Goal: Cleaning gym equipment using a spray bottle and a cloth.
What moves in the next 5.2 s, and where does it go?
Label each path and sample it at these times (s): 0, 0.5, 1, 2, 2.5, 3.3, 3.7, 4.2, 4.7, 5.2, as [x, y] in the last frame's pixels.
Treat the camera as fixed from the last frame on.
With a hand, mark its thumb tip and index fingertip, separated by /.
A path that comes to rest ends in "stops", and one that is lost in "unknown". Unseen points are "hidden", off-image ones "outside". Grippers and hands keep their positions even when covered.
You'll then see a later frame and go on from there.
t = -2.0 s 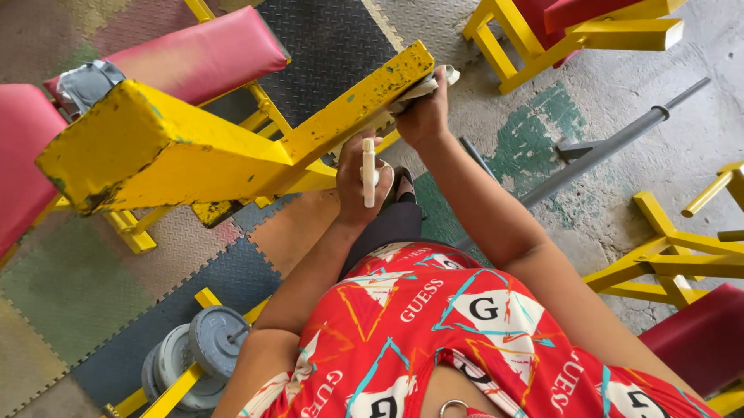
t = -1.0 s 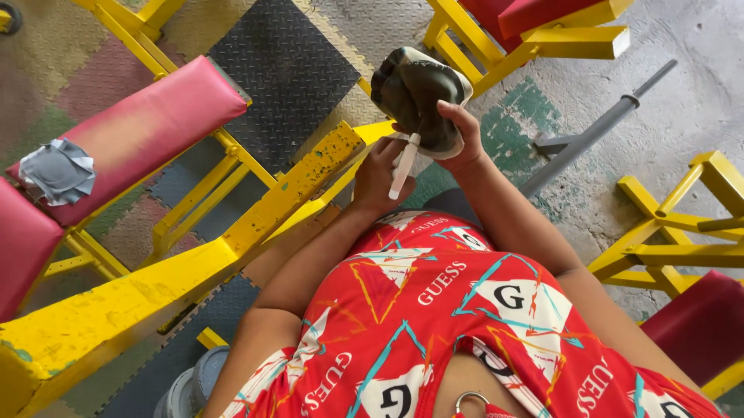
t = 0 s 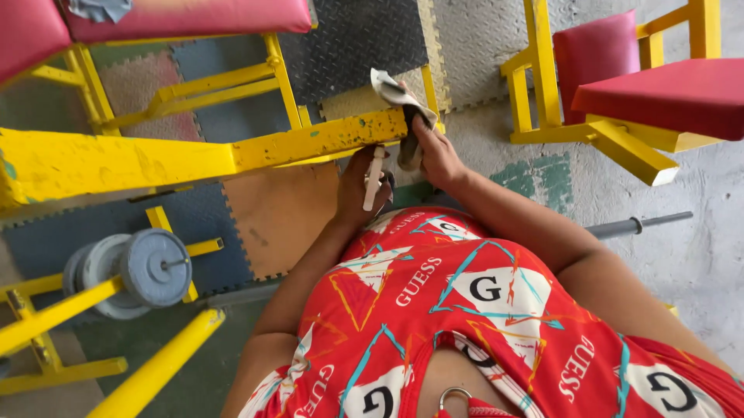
white spray bottle: [374, 181] [395, 177] [407, 181] [409, 170] [409, 174] [359, 191] [344, 197] [366, 200] [384, 188] [396, 179]
dark green and white cloth: [406, 111] [401, 109] [396, 109] [352, 99] [362, 94] [387, 140] [387, 135] [424, 112] [409, 107] [388, 102]
left hand: [386, 191]/[383, 157] [407, 175]/[391, 146] [419, 177]/[396, 155] [425, 152]/[392, 138] [421, 153]/[388, 144] [369, 183]/[345, 164] [357, 198]/[336, 171] [379, 200]/[366, 171] [395, 182]/[377, 157] [407, 167]/[378, 153]
right hand: [417, 125]/[397, 133] [409, 127]/[399, 153] [409, 125]/[408, 147] [372, 92]/[364, 104] [374, 96]/[364, 110] [400, 113]/[373, 111] [401, 118]/[370, 108] [424, 117]/[397, 110] [413, 106]/[393, 115] [389, 95]/[382, 114]

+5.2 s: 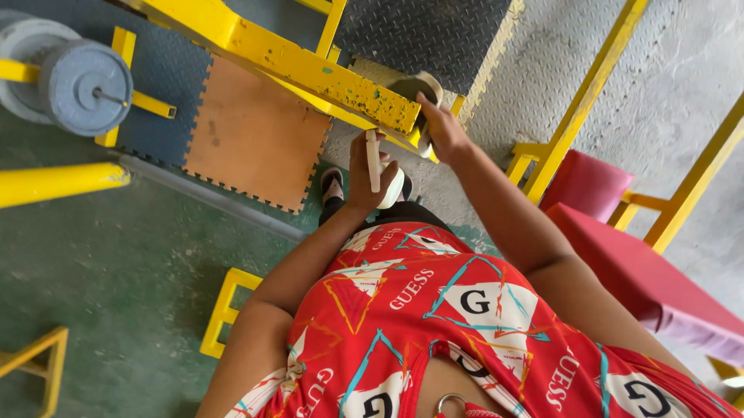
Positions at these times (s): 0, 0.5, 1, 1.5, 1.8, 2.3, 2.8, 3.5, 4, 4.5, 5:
white spray bottle: [378, 168] [389, 168] [386, 166] [371, 163] [366, 167] [372, 195] [387, 218] [408, 223] [461, 242] [561, 297] [634, 347]
dark green and white cloth: [418, 99] [426, 102] [434, 99] [431, 95] [449, 129] [448, 162] [451, 180] [466, 186] [524, 218] [628, 293] [691, 351]
left hand: [395, 165]/[380, 134] [409, 160]/[386, 130] [402, 159]/[384, 132] [389, 159]/[372, 128] [384, 170]/[380, 144] [376, 201]/[389, 169] [387, 226]/[407, 201] [406, 227]/[435, 210] [457, 247]/[486, 234] [558, 302]/[590, 293] [636, 355]/[666, 345]
right hand: [424, 92]/[405, 105] [433, 105]/[416, 101] [435, 96]/[419, 96] [451, 103]/[434, 96] [464, 129]/[445, 120] [454, 173]/[448, 146] [461, 197]/[449, 167] [471, 201]/[465, 178] [531, 235]/[525, 208] [640, 321]/[636, 289] [700, 378]/[697, 346]

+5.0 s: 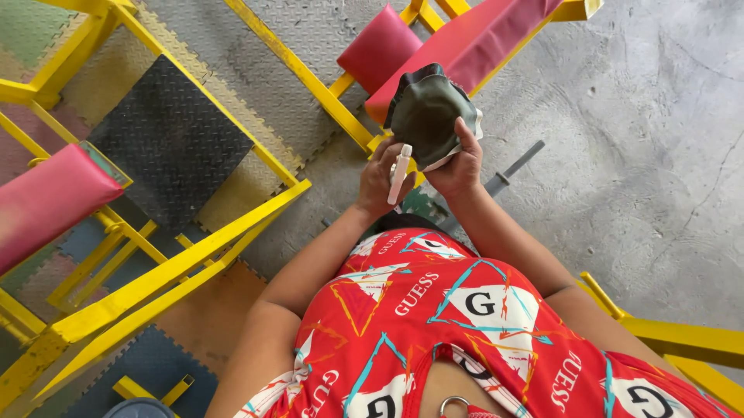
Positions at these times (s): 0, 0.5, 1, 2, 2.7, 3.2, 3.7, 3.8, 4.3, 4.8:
white spray bottle: [399, 175] [410, 151] [405, 122] [381, 61] [397, 81] [406, 99] [393, 98] [390, 105] [409, 83] [449, 52]
dark green and white cloth: [431, 115] [474, 104] [470, 53] [473, 34] [490, 24] [454, 56] [421, 85] [416, 97] [454, 53] outside
left hand: [414, 173]/[404, 145] [432, 151]/[418, 124] [424, 121]/[412, 91] [398, 64]/[390, 33] [409, 66]/[383, 42] [415, 82]/[401, 78] [404, 87]/[385, 69] [401, 89]/[374, 65] [426, 72]/[409, 45] [467, 42]/[452, 13]
right hand: [460, 119]/[432, 103] [485, 107]/[465, 94] [453, 76]/[468, 53] [475, 61]/[463, 29] [505, 44]/[487, 23] [484, 58]/[456, 44] [438, 94]/[417, 75] [435, 98]/[411, 84] [461, 74]/[448, 47] [527, 18]/outside

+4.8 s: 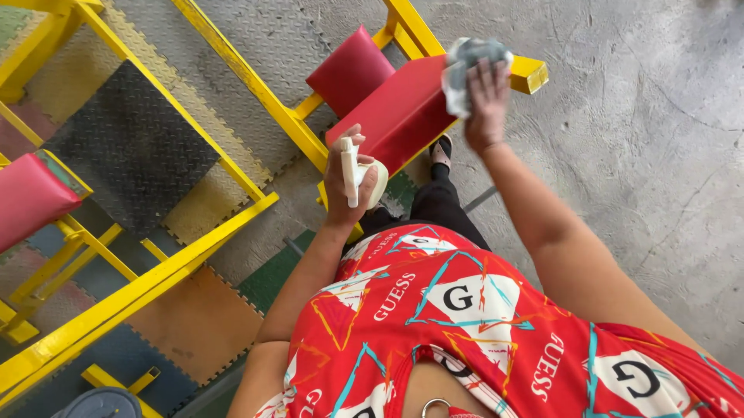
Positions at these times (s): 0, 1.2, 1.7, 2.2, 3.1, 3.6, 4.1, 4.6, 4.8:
white spray bottle: [356, 176] [364, 157] [311, 159] [285, 160] [287, 148] [309, 138] [364, 112] [449, 96] [473, 91]
dark green and white cloth: [474, 73] [441, 75] [365, 150] [374, 125] [340, 162] [405, 97] [460, 58] [477, 65] [493, 44]
left hand: [374, 167]/[359, 141] [369, 138]/[338, 130] [319, 145]/[295, 132] [298, 149]/[281, 136] [300, 137]/[285, 120] [324, 125]/[308, 109] [378, 99]/[360, 79] [463, 84]/[450, 62] [485, 82]/[477, 56]
right hand: [467, 106]/[466, 77] [452, 78]/[446, 78] [379, 156]/[357, 148] [369, 139]/[381, 137] [344, 173]/[335, 167] [398, 111]/[410, 106] [454, 73]/[464, 72] [486, 73]/[484, 48] [490, 50]/[483, 61]

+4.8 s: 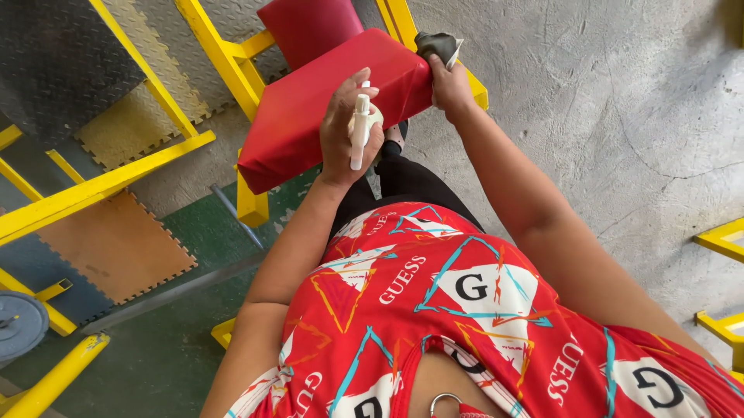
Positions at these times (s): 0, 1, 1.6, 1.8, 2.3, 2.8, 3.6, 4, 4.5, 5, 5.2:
white spray bottle: [362, 130] [294, 166] [178, 221] [159, 234] [183, 241] [192, 233] [221, 237] [213, 230] [208, 206] [202, 209] [201, 212]
dark green and white cloth: [438, 50] [360, 108] [261, 161] [222, 173] [229, 205] [201, 177] [242, 190] [238, 185] [236, 151] [235, 167] [233, 177]
left hand: [378, 122]/[371, 93] [307, 153]/[287, 136] [185, 206]/[169, 202] [169, 218]/[153, 217] [190, 231]/[171, 219] [200, 231]/[182, 213] [227, 234]/[219, 217] [219, 223]/[208, 206] [215, 200]/[205, 187] [211, 205]/[195, 189] [210, 207]/[195, 190]
right hand: [433, 57]/[427, 65] [380, 134]/[346, 113] [274, 183]/[234, 180] [245, 189]/[200, 183] [251, 223]/[227, 200] [204, 172]/[204, 175] [252, 203]/[239, 185] [243, 203]/[234, 180] [243, 166]/[235, 144] [237, 194]/[239, 189] [237, 202]/[234, 195]

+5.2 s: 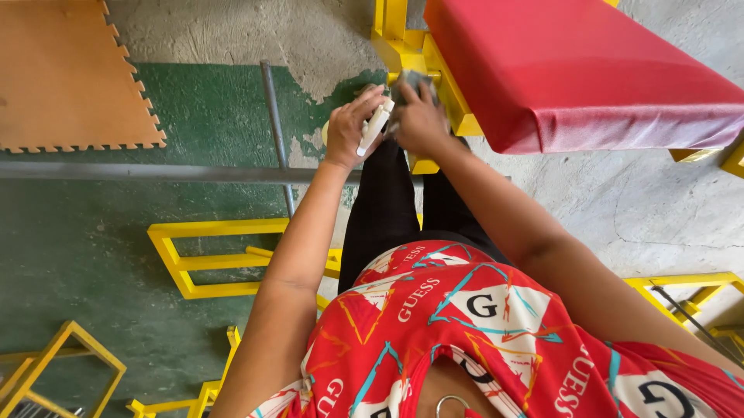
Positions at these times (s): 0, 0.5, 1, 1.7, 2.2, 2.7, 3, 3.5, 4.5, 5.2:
white spray bottle: [370, 127] [394, 150] [409, 174] [412, 185] [396, 161] [363, 146] [355, 142] [365, 128] [410, 169] [466, 209]
dark green and white cloth: [410, 95] [443, 122] [429, 162] [426, 129] [414, 110] [418, 122] [417, 119] [414, 74] [435, 166] [505, 150]
left hand: [380, 124]/[384, 97] [401, 152]/[410, 123] [418, 169]/[427, 143] [416, 179]/[423, 156] [402, 162]/[418, 134] [364, 157]/[391, 130] [358, 148]/[384, 126] [368, 133]/[395, 112] [409, 175]/[443, 166] [473, 205]/[510, 205]
right hand: [400, 130]/[391, 117] [436, 139]/[433, 125] [438, 139]/[415, 133] [415, 161]/[413, 126] [401, 161]/[388, 126] [382, 148]/[387, 114] [387, 150]/[394, 118] [383, 80]/[400, 59] [437, 161]/[429, 151] [488, 154]/[494, 143]

